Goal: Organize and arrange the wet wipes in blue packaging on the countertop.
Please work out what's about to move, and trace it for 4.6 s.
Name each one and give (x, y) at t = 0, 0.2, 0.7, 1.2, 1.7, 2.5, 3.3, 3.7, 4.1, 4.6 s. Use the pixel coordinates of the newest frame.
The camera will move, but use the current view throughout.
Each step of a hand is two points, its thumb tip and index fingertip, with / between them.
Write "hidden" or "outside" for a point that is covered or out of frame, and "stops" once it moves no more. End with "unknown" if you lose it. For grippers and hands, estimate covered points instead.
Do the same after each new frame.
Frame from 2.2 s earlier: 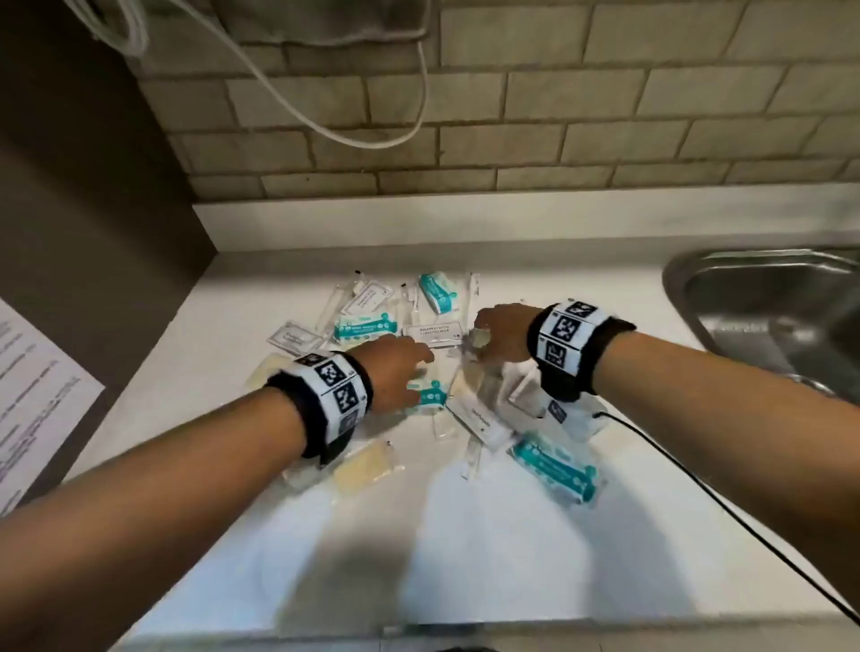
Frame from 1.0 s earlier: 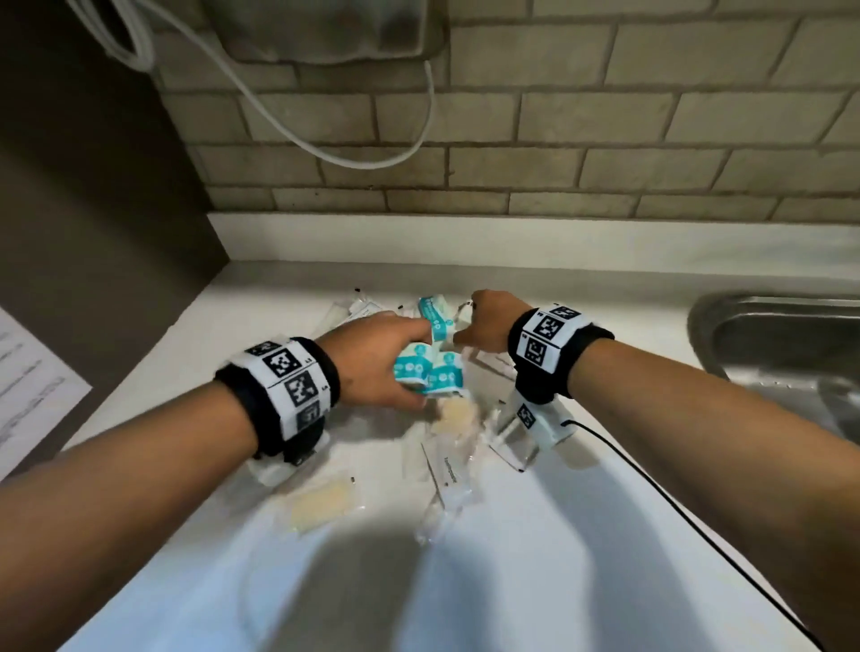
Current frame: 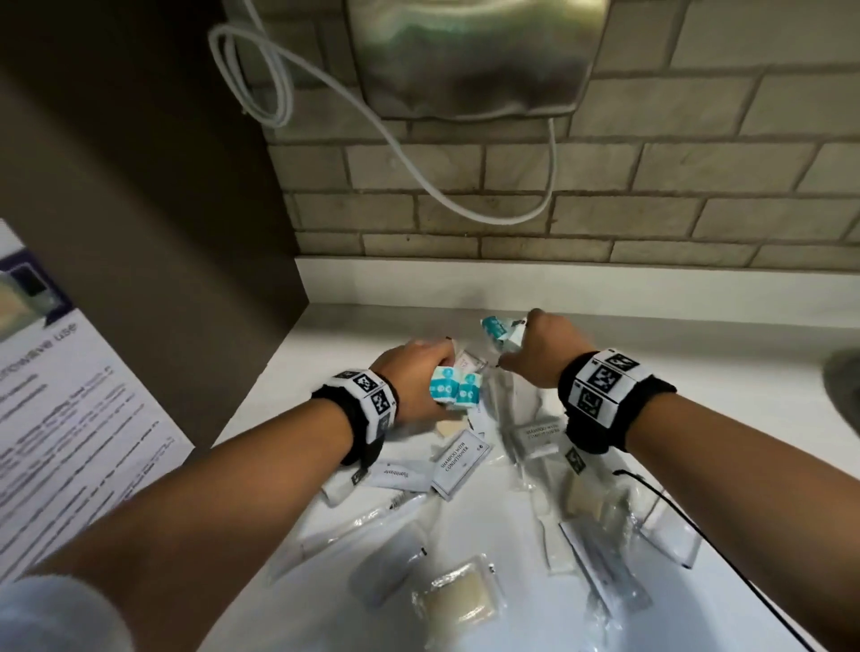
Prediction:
blue wet wipe pack: hidden hidden (321, 342) (319, 366) stops
blue wet wipe pack: (443, 386) (364, 363) (322, 357) (334, 388) (331, 396) (331, 396) hidden hidden hidden hidden
blue wet wipe pack: (466, 390) (392, 367) (336, 358) (308, 386) (304, 422) (293, 426) hidden hidden hidden hidden
blue wet wipe pack: (503, 332) (441, 333) (366, 343) (376, 343) (369, 350) (364, 348) (369, 382) (389, 359) (367, 383) (298, 428)
blue wet wipe pack: hidden hidden hidden hidden hidden (331, 363) (340, 412) (332, 413) (310, 411) (276, 478)
left hand: (462, 415)/(447, 375) (374, 398)/(370, 356) (320, 377)/(326, 346) (317, 412)/(319, 376) (309, 437)/(305, 393) (340, 386)/(348, 349) (350, 432)/(348, 385) (331, 434)/(331, 391) (310, 431)/(310, 389) (262, 498)/(270, 457)
right hand: (497, 356)/(527, 329) (440, 357)/(467, 332) (366, 359)/(387, 334) (376, 357)/(396, 331) (373, 362)/(392, 334) (343, 372)/(363, 351) (367, 443)/(360, 391) (362, 347)/(375, 343) (351, 373)/(347, 353) (297, 408)/(297, 394)

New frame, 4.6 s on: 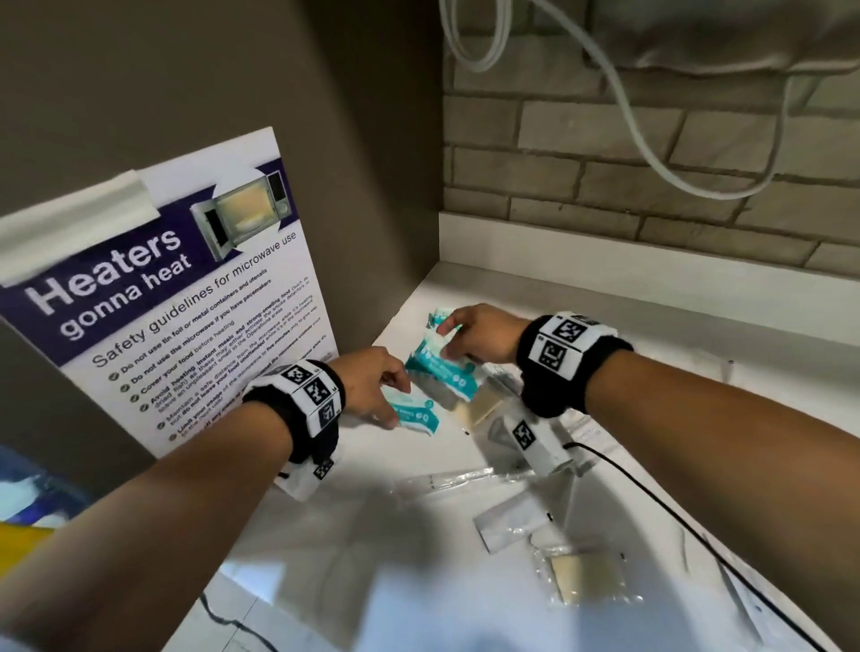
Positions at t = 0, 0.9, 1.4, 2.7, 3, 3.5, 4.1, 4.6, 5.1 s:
blue wet wipe pack: hidden (457, 351) (440, 340) (413, 338) (418, 334) stops
blue wet wipe pack: hidden (453, 373) (435, 362) (419, 359) (417, 358) (416, 356) (415, 357) (408, 351) (408, 351)
blue wet wipe pack: (442, 370) (436, 389) (436, 389) (429, 389) (430, 384) (424, 383) (425, 385) (417, 382) (418, 382)
left hand: (398, 425)/(406, 391) (450, 362)/(450, 341) (435, 351)/(435, 336) (420, 400)/(405, 376) (415, 375)/(401, 364) (424, 391)/(419, 364) (422, 394)/(416, 366) (402, 408)/(386, 381) (407, 407)/(406, 386)
right hand: (443, 351)/(440, 339) (457, 334)/(452, 317) (444, 324)/(438, 314) (426, 355)/(411, 346) (432, 361)/(426, 354) (434, 358)/(416, 348) (430, 355)/(410, 342) (411, 367)/(398, 357) (420, 373)/(401, 367)

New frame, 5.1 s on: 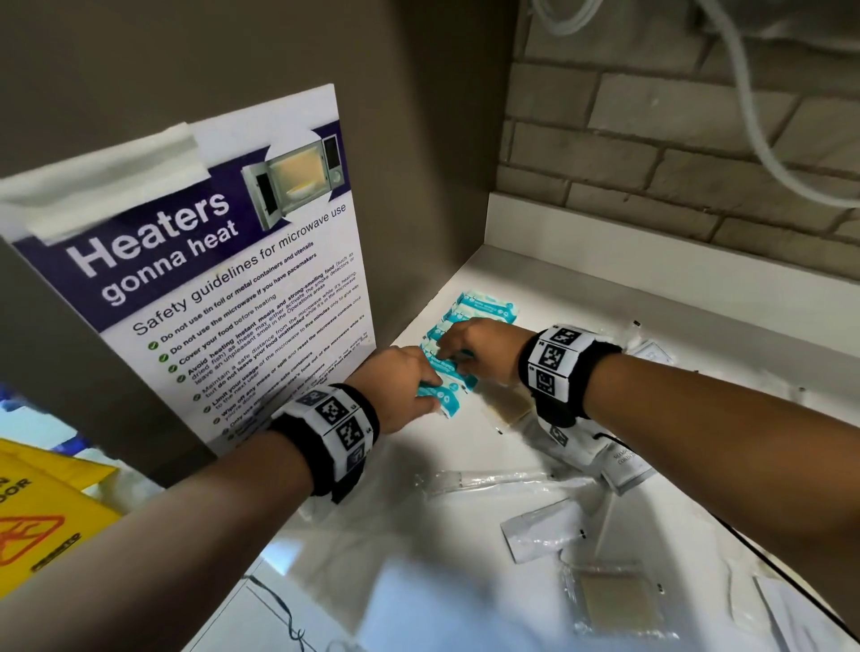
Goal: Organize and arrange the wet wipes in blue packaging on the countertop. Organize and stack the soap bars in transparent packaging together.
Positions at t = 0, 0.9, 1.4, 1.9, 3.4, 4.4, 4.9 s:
blue wet wipe pack: (450, 370) (459, 371) (433, 359) stops
blue wet wipe pack: (439, 398) (447, 398) (417, 382) stops
soap bar in clear wrapper: (508, 407) (508, 407) (515, 393) (524, 382) (611, 527) (754, 481) (828, 458)
soap bar in clear wrapper: hidden hidden (612, 404) (612, 404) (619, 404) (823, 547) (747, 553)
soap bar in clear wrapper: hidden hidden (792, 560) (792, 560) (792, 560) (792, 560) (770, 573)
white shampoo sachet: hidden hidden (542, 371) (573, 347) (577, 449) stops
left hand: (441, 398)/(440, 376) (459, 395)/(454, 369) (520, 399)/(506, 360) (529, 386)/(524, 374) (633, 584)/(639, 555) (764, 502)/(772, 472) (852, 480)/(840, 411)
right hand: (456, 364)/(436, 354) (478, 352)/(458, 340) (548, 355)/(546, 333) (591, 348)/(580, 334) (644, 417)/(625, 384) outside/(855, 537) (818, 597)/(751, 534)

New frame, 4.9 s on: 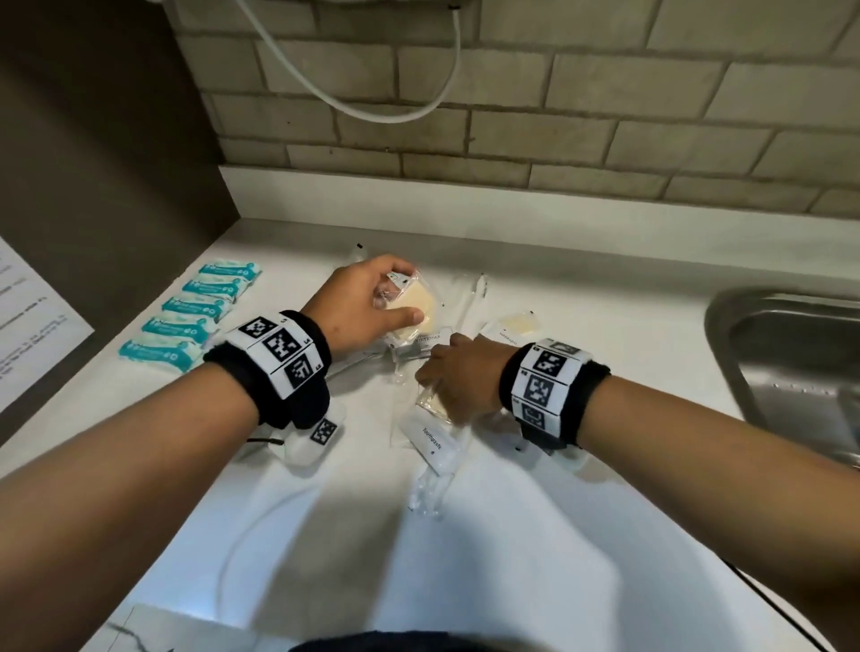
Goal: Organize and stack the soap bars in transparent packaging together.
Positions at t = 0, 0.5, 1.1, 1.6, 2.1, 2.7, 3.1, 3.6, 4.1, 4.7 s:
soap bar in clear wrapper: (414, 305) (447, 278) (466, 276) (450, 279) (378, 303) (329, 386) (341, 417) (339, 411) (344, 409) (328, 360)
soap bar in clear wrapper: (433, 401) (491, 309) (492, 344) (495, 342) (388, 322) hidden hidden hidden hidden hidden
left hand: (422, 314)/(416, 271) (455, 286)/(447, 250) (475, 283)/(470, 252) (455, 287)/(451, 267) (383, 268)/(399, 275) (326, 412)/(339, 374) (330, 430)/(344, 394) (333, 427)/(345, 391) (341, 433)/(352, 397) (310, 374)/(322, 329)
right hand: (452, 408)/(421, 384) (505, 316)/(502, 302) (507, 354)/(499, 330) (520, 346)/(510, 325) (398, 331)/(389, 288) (330, 415)/(339, 367) (345, 439)/(364, 412) (351, 429)/(352, 408) (348, 434)/(355, 412) (332, 383)/(346, 352)

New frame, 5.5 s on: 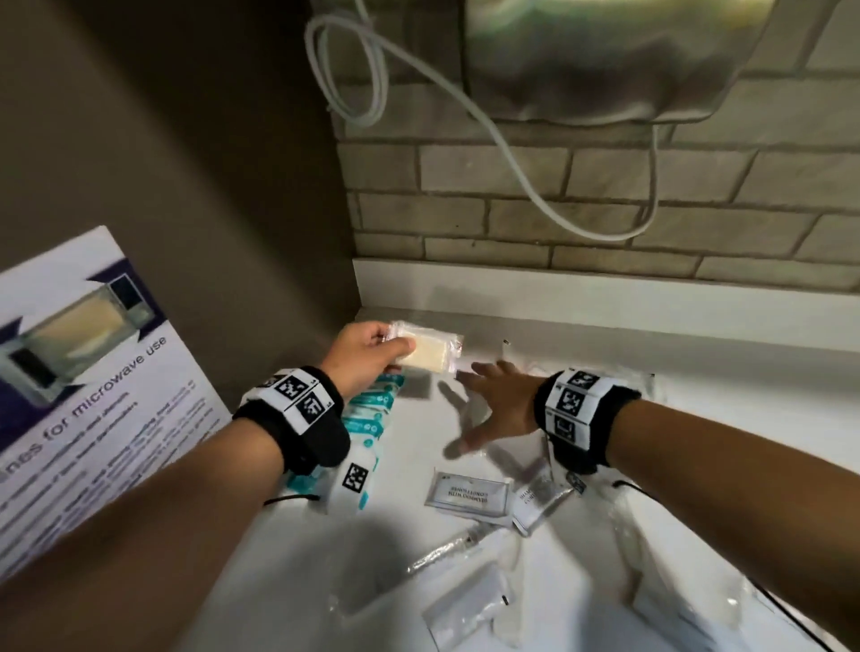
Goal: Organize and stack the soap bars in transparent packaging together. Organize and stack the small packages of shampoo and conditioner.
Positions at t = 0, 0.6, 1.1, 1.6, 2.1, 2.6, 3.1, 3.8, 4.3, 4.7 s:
soap bar in clear wrapper: (425, 350) (459, 386) (460, 385) (462, 385) (452, 384) stops
white shampoo sachet: (470, 493) (470, 493) (470, 493) (470, 493) (500, 516) (498, 500) (481, 423) (493, 464) (501, 462) (585, 467)
white shampoo sachet: (535, 393) (535, 393) (535, 393) (536, 398) (537, 403) (539, 409) (533, 491) (552, 509) (557, 474) (590, 432)
left hand: (411, 342)/(408, 341) (448, 374)/(443, 383) (441, 370)/(430, 382) (458, 369)/(443, 359) (489, 538)/(492, 489) (489, 515)/(487, 483) (481, 438)/(474, 434) (494, 448)/(480, 463) (498, 468)/(505, 422) (587, 432)/(566, 439)
right hand: (450, 453)/(454, 367) (474, 490)/(479, 426) (477, 490)/(480, 425) (508, 407)/(498, 400) (527, 424)/(522, 397) (538, 401)/(542, 394) (546, 489)/(552, 483) (564, 507)/(540, 481) (576, 475)/(583, 466) (587, 451)/(588, 417)

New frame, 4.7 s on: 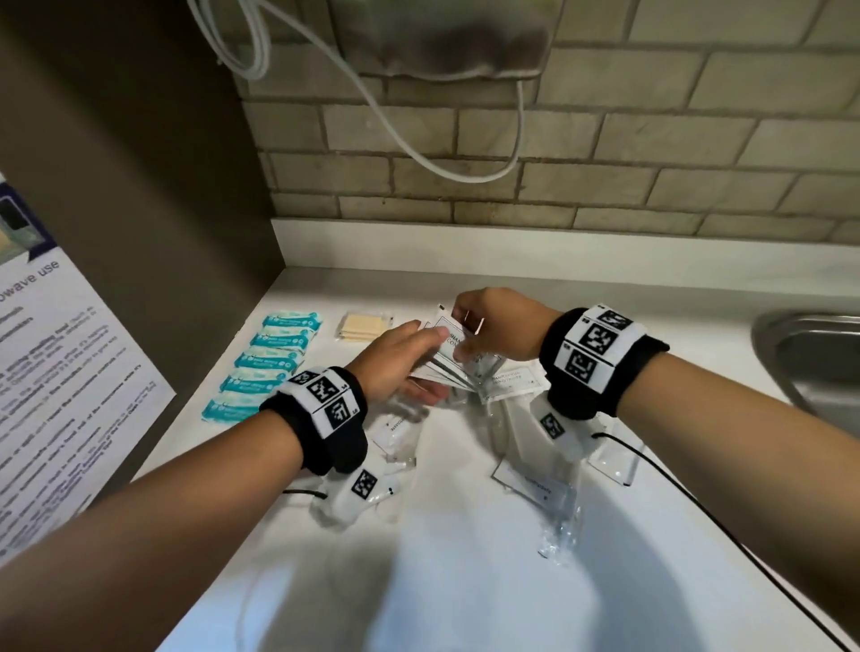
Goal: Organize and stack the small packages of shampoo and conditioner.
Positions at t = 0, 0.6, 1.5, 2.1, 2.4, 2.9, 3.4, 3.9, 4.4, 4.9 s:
white shampoo sachet: (441, 360) (420, 306) (503, 317) (532, 344) (535, 354) (580, 377) (536, 373) (408, 359) (333, 398) (350, 419)
white shampoo sachet: (617, 457) (617, 457) (617, 457) (617, 457) (604, 448) (622, 375) (549, 378) hidden hidden hidden
left hand: (448, 337)/(442, 351) (409, 290)/(412, 290) (490, 302)/(493, 284) (522, 328)/(525, 317) (527, 340)/(530, 327) (572, 356)/(589, 347) (525, 355)/(522, 343) (403, 340)/(404, 332) (328, 401)/(334, 385) (330, 440)/(349, 398)
right hand: (453, 355)/(457, 330) (503, 392)/(492, 378) (609, 395)/(607, 389) (666, 471)/(631, 437) (637, 455)/(647, 446) (638, 369)/(657, 367) (574, 354)/(575, 339) (401, 359)/(416, 329) (357, 429)/(364, 394) (353, 435)/(358, 407)

